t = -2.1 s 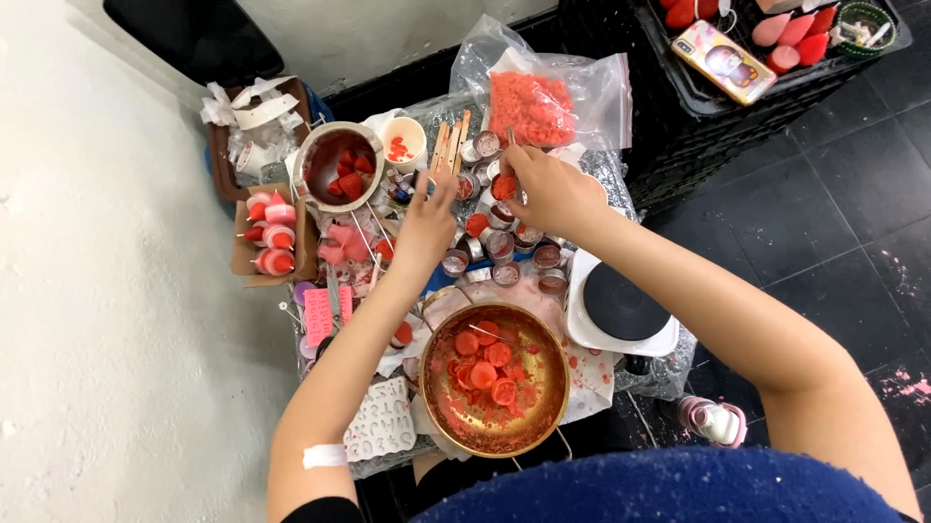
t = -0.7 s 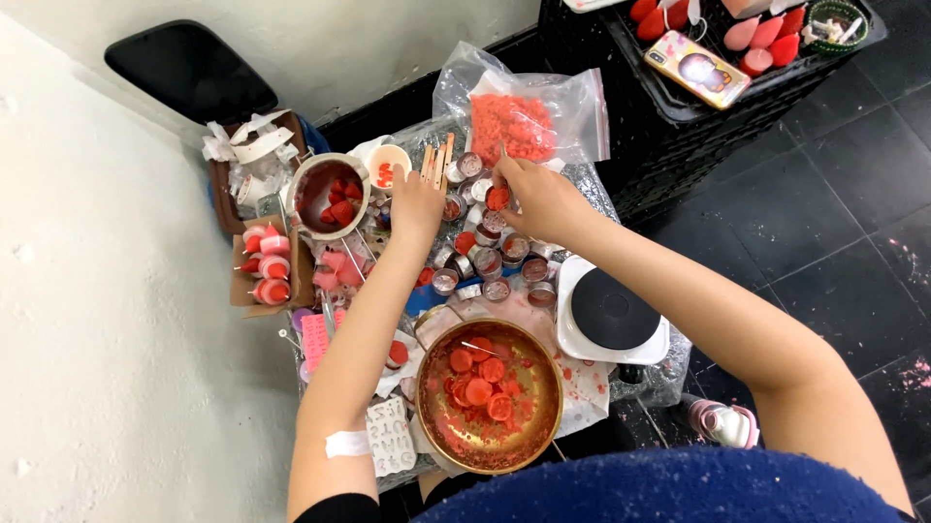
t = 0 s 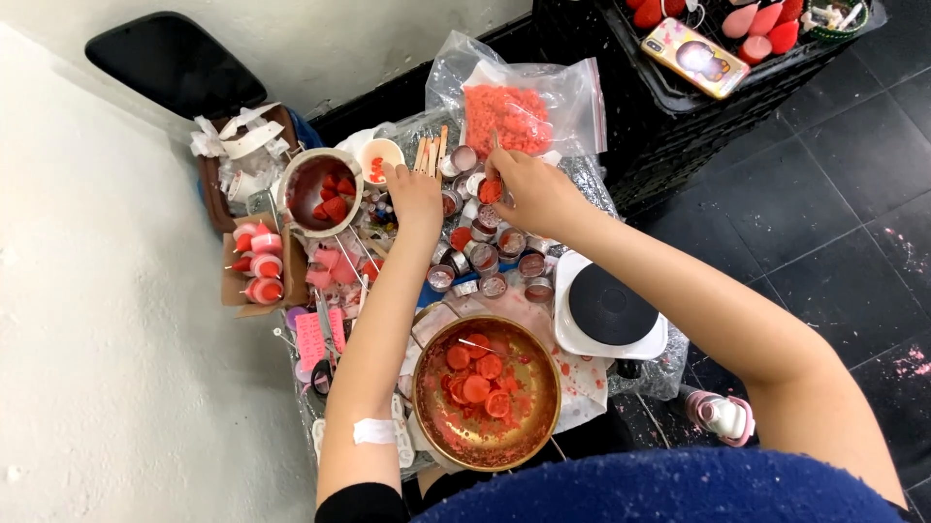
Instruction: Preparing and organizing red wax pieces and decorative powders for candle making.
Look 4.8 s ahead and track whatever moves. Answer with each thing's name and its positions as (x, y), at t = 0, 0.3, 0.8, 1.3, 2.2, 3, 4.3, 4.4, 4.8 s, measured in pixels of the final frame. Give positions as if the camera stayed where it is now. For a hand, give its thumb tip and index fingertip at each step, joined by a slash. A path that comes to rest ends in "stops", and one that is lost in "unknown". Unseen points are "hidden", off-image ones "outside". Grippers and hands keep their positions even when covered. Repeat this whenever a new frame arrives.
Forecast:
metal tweezers: (496, 142) (494, 142) (494, 143) (496, 144) (499, 160) (514, 173) (418, 206) (420, 206) hidden
tealight tin with red wax: (490, 190) (488, 189) (490, 190) (490, 190) (493, 198) (499, 209) (428, 248) (425, 252) (425, 266)
left hand: (422, 194)/(420, 193) (419, 190)/(419, 192) (419, 191)/(421, 191) (426, 202)/(421, 196) (423, 231)/(430, 225) (442, 229)/(443, 230) (408, 352)/(408, 345) (411, 354)/(412, 347) (414, 336)/(412, 328)
right hand: (497, 206)/(496, 174) (498, 205)/(495, 173) (497, 206)/(496, 173) (498, 208)/(496, 174) (500, 212)/(499, 181) (504, 228)/(511, 193) (430, 258)/(426, 236) (427, 260)/(424, 235) (466, 223)/(451, 223)

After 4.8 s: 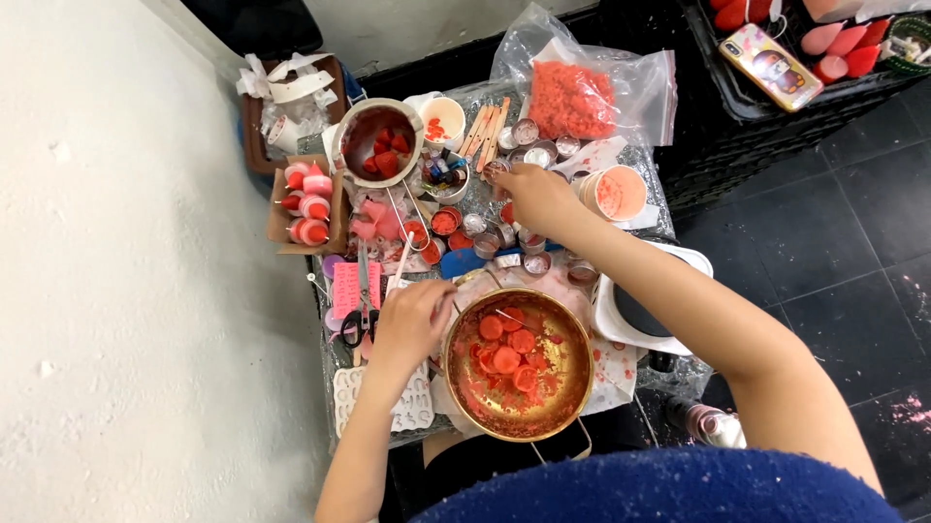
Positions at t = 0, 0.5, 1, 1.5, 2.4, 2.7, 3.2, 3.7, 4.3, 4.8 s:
metal tweezers: hidden hidden hidden (553, 145) (515, 159) (519, 154) hidden hidden hidden hidden
tealight tin with red wax: (508, 214) (507, 211) (524, 180) (544, 181) (515, 196) (519, 193) (501, 207) (457, 212) stops
left hand: (451, 298)/(450, 291) (461, 263)/(460, 240) (466, 236)/(470, 205) (471, 209)/(459, 200) (494, 194)/(485, 197) (465, 196)/(463, 196) (453, 219)/(454, 213) (441, 248)/(442, 224) (515, 268)/(515, 226) (509, 235)/(513, 213)
right hand: (515, 198)/(500, 196) (517, 214)/(507, 208) (530, 199)/(525, 172) (551, 198)/(547, 172) (521, 211)/(519, 189) (526, 209)/(521, 183) (509, 223)/(503, 196) (494, 203)/(478, 190) (518, 184)/(505, 177) (545, 255)/(536, 223)

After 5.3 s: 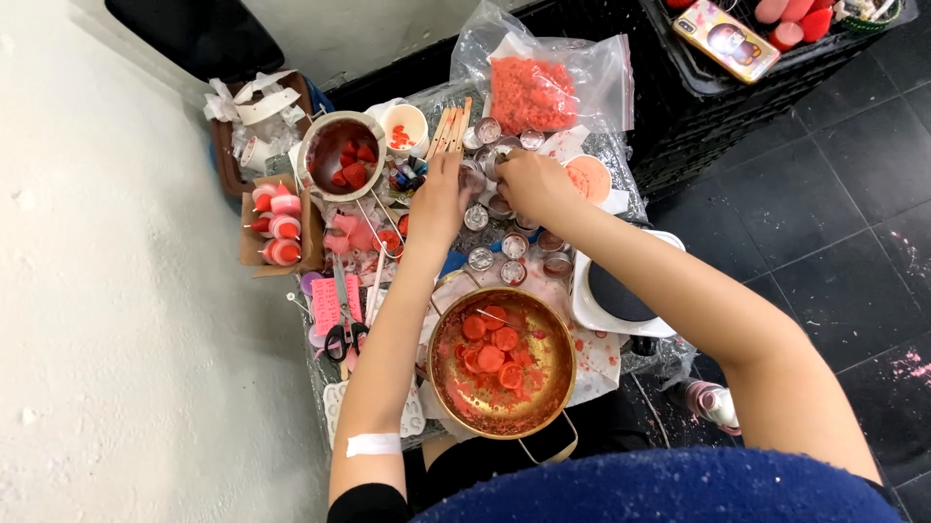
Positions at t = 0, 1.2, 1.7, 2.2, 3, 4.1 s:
metal tweezers: hidden hidden hidden hidden (529, 134) (534, 336)
tealight tin with red wax: hidden (404, 266) (412, 281) (414, 286) (416, 294) (416, 294)
empty tealight tin: (512, 272) (512, 272) (512, 272) (512, 272) (511, 242) (503, 263)
empty tealight tin: (557, 264) (557, 264) (535, 273) hidden hidden hidden
left hand: (468, 191)/(457, 155) (411, 280)/(395, 261) (419, 294)/(407, 277) (426, 275)/(415, 270) (483, 224)/(474, 216) (414, 384)/(407, 372)
right hand: (501, 187)/(496, 176) (542, 247)/(542, 247) (538, 251)/(538, 249) (543, 228)/(537, 224) (531, 175)/(526, 164) (535, 355)/(547, 356)

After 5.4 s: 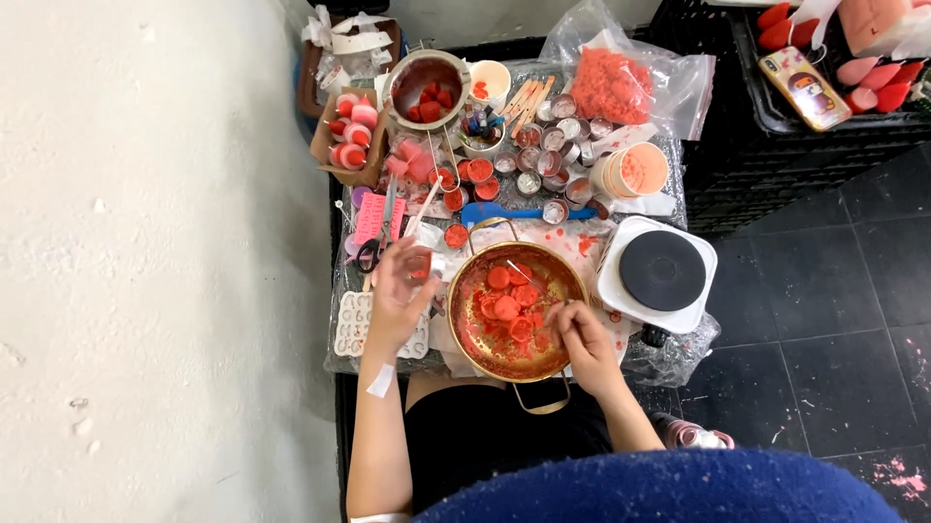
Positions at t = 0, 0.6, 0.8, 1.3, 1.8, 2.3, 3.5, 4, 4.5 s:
metal tweezers: (560, 295) (532, 297) (535, 289) (551, 282) (546, 274) (556, 277) (546, 284) (624, 266) (719, 244)
tealight tin with red wax: (417, 266) (474, 298) (495, 304) (513, 312) (512, 314) (508, 306) (516, 309) (559, 300) (672, 268)
left hand: (439, 282)/(412, 240) (477, 324)/(457, 264) (498, 327)/(477, 268) (515, 334)/(497, 286) (527, 334)/(501, 288) (515, 322)/(492, 277) (513, 328)/(496, 300) (486, 320)/(483, 308) (441, 272)/(433, 253)
right hand: (563, 323)/(568, 328) (522, 328)/(507, 314) (519, 324)/(506, 291) (531, 314)/(523, 303) (527, 306)/(522, 301) (538, 303)/(528, 280) (523, 322)/(520, 294) (559, 318)/(570, 287) (657, 280)/(675, 248)

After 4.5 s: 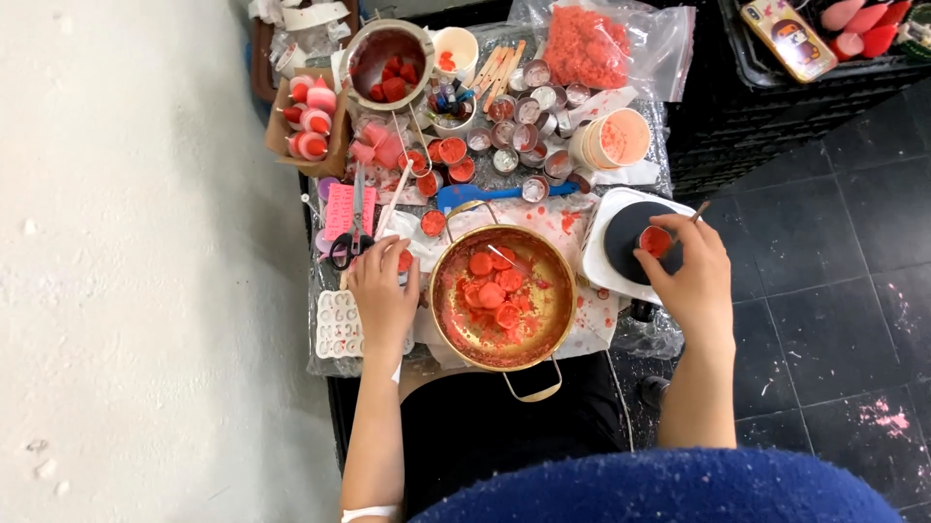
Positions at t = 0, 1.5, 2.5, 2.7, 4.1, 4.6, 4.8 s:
metal tweezers: (701, 211) (692, 252) (703, 257) (699, 259) (540, 282) (529, 273) (525, 278)
tealight tin with red wax: (403, 260) (403, 260) (403, 260) (403, 260) (407, 265) (478, 292) (480, 293)
left hand: (416, 262)/(405, 242) (555, 212)/(556, 207) (551, 223)/(551, 218) (559, 212)/(555, 205) (421, 276)/(396, 241) (478, 313)/(468, 277) (476, 313)/(469, 277)
right hand: (640, 253)/(656, 218) (640, 274)/(644, 254) (651, 277)/(655, 256) (647, 280)/(651, 259) (522, 310)/(514, 297) (509, 307)/(500, 293) (501, 320)/(508, 312)

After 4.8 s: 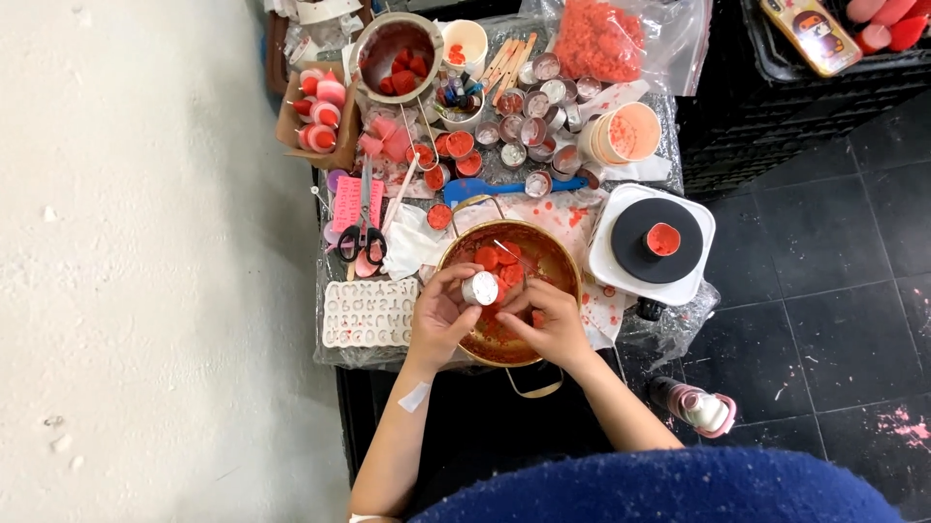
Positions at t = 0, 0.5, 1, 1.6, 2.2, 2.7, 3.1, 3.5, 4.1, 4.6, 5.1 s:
metal tweezers: (527, 276) (527, 275) (518, 285) (512, 301) (508, 298) (508, 303) (511, 301) (517, 297) (519, 297) (520, 292) (513, 299)
tealight tin with red wax: (482, 289) (477, 286) (464, 296) (474, 297) (466, 304) (467, 302) (466, 302) (468, 304) (469, 301) (472, 306) (475, 311)
left hand: (478, 309)/(471, 273) (467, 293)/(474, 269) (443, 281)/(466, 280) (503, 297)/(497, 293) (490, 299)/(492, 293) (492, 296)/(489, 295) (490, 288)/(486, 289) (496, 302)/(490, 297) (493, 290)/(488, 294) (507, 301)/(496, 307) (504, 307)/(507, 298)
right hand: (502, 317)/(509, 309) (507, 307)/(507, 301) (509, 310)/(508, 309) (497, 325)/(512, 326) (497, 324)/(515, 326) (495, 324)/(517, 327) (498, 326)/(516, 329) (503, 323)/(518, 325) (505, 325)/(521, 327) (510, 319)/(522, 320) (506, 327)/(511, 329)

